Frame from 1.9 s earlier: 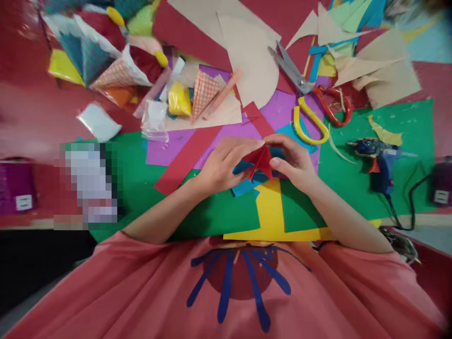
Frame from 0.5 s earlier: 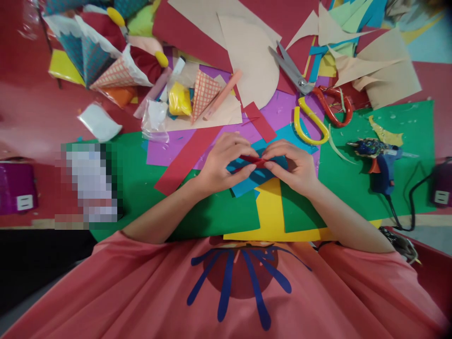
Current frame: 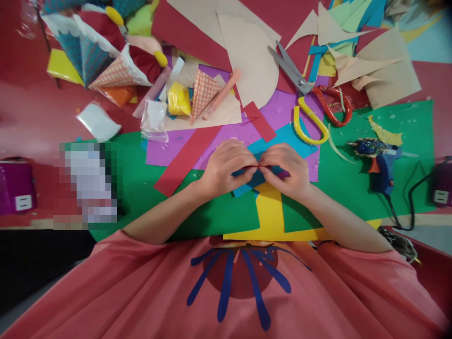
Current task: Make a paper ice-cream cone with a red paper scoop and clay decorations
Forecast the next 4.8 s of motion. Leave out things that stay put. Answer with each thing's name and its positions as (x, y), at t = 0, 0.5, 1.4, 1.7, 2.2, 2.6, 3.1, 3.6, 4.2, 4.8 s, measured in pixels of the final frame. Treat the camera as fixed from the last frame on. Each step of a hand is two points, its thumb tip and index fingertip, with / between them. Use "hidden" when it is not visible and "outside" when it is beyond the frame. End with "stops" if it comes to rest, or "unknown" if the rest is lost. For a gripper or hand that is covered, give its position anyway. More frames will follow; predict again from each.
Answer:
folded red paper: (258, 166) (259, 166) (251, 155) (249, 154) (249, 154) (249, 154) (249, 155) (250, 155) (250, 155) (256, 167)
left hand: (256, 168)/(257, 169) (258, 168)/(256, 169) (256, 160)/(250, 150) (257, 161)/(248, 152) (256, 161)/(246, 148) (256, 162)/(247, 150) (257, 162)/(247, 150) (256, 161)/(246, 150) (257, 162)/(247, 151) (262, 169)/(258, 162)
right hand: (259, 168)/(257, 170) (260, 168)/(260, 173) (264, 163)/(264, 161) (267, 166)/(268, 157) (265, 167)/(267, 157) (265, 167)/(267, 157) (266, 166)/(267, 156) (268, 165)/(271, 160) (266, 164)/(268, 157) (263, 170)/(258, 168)

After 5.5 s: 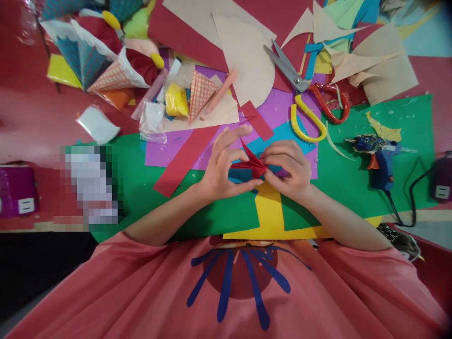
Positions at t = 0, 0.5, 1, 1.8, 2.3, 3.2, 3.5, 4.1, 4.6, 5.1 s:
left hand: (260, 185)/(250, 163) (260, 182)/(249, 165) (262, 179)/(254, 163) (256, 166)/(250, 165) (252, 161)/(245, 166) (254, 161)/(247, 165) (256, 166)/(251, 163) (259, 167)/(253, 169) (256, 165)/(254, 165) (254, 164)/(254, 160)
right hand: (261, 167)/(257, 166) (263, 164)/(260, 164) (266, 160)/(265, 162) (263, 160)/(261, 160) (263, 160)/(271, 160) (257, 165)/(256, 159) (261, 164)/(258, 165) (256, 166)/(259, 169) (257, 166)/(258, 163) (262, 166)/(265, 167)

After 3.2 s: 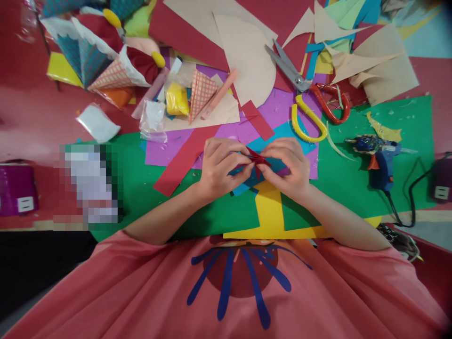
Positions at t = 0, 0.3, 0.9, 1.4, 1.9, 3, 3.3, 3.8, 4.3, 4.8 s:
left hand: (255, 161)/(247, 165) (256, 166)/(251, 162) (260, 167)/(254, 169) (257, 165)/(255, 165) (255, 163)/(255, 160) (253, 161)/(255, 164) (252, 165)/(254, 165) (256, 169)/(257, 164) (257, 170)/(257, 170) (256, 153)/(247, 160)
right hand: (257, 164)/(257, 158) (261, 163)/(259, 165) (257, 165)/(260, 169) (258, 165)/(259, 163) (262, 165)/(266, 166) (266, 160)/(265, 162) (263, 165)/(259, 168) (260, 168)/(256, 170) (253, 169)/(254, 169) (257, 157)/(268, 164)

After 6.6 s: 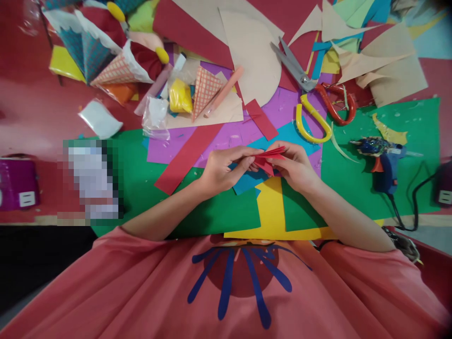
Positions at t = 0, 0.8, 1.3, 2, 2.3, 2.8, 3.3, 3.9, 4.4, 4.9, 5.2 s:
folded red paper: (266, 159) (270, 163) (266, 163) (260, 158) (262, 159) (262, 163) (262, 167) (260, 167) (261, 162) (262, 163) (263, 166)
left hand: (257, 158)/(263, 154) (260, 159)/(265, 158) (249, 160)/(262, 161) (259, 164)/(259, 158) (258, 163)/(259, 161) (259, 165)/(258, 165) (256, 160)/(253, 167) (259, 154)/(244, 168) (263, 154)/(254, 163) (264, 166)/(256, 172) (270, 168)/(257, 176)
right hand: (262, 158)/(268, 159) (269, 154)/(276, 153) (268, 150)/(266, 151) (261, 161)/(259, 158) (261, 161)/(258, 160) (260, 160)/(261, 166) (258, 160)/(258, 166) (262, 158)/(267, 173) (257, 162)/(261, 169) (263, 162)/(267, 161) (267, 159)/(272, 163)

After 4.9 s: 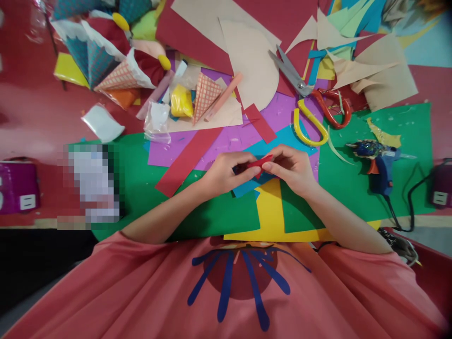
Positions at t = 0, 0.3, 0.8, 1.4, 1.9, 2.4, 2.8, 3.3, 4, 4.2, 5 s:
folded red paper: (261, 166) (262, 169) (263, 171) (259, 158) (268, 157) (269, 160) (268, 161) (270, 160) (264, 166) (263, 165) (254, 164)
orange pen: (223, 98) (223, 98) (223, 98) (223, 98) (224, 97) (226, 110) (258, 118) (268, 147) (265, 157) (263, 155) (255, 150)
left hand: (263, 169)/(255, 175) (269, 170)/(256, 178) (269, 180)/(255, 182) (263, 165)/(247, 177) (218, 115)/(221, 108) (214, 119)/(214, 118) (233, 129)/(232, 125) (248, 150)/(247, 144) (259, 159)/(257, 156) (255, 157)/(255, 154) (252, 151)/(248, 152)
right hand: (261, 165)/(266, 163) (265, 162)/(271, 166) (268, 158)/(274, 166) (266, 176)/(262, 154) (265, 157)/(267, 156) (266, 154)/(269, 161) (262, 155)/(266, 162) (265, 151)/(267, 154) (258, 159)/(255, 162) (257, 160)/(263, 152) (256, 168)/(254, 162)

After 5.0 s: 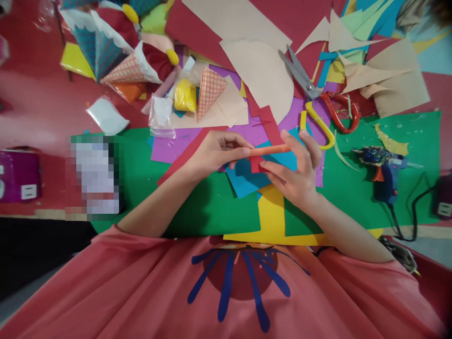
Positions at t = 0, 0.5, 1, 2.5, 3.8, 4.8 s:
folded red paper: (258, 165) (260, 166) (266, 167) stops
orange pen: (260, 152) (260, 157) (259, 160) (251, 168) (252, 164) (254, 163)
left hand: (257, 152)/(253, 152) (257, 160)/(257, 157) (257, 163)/(259, 161) (259, 175)/(259, 170) (263, 171)/(263, 166) (263, 171)/(259, 171)
right hand: (260, 169)/(258, 163) (263, 169)/(260, 167) (260, 170)/(261, 155) (263, 170)/(259, 163) (264, 167)/(263, 170) (262, 169)/(265, 173)

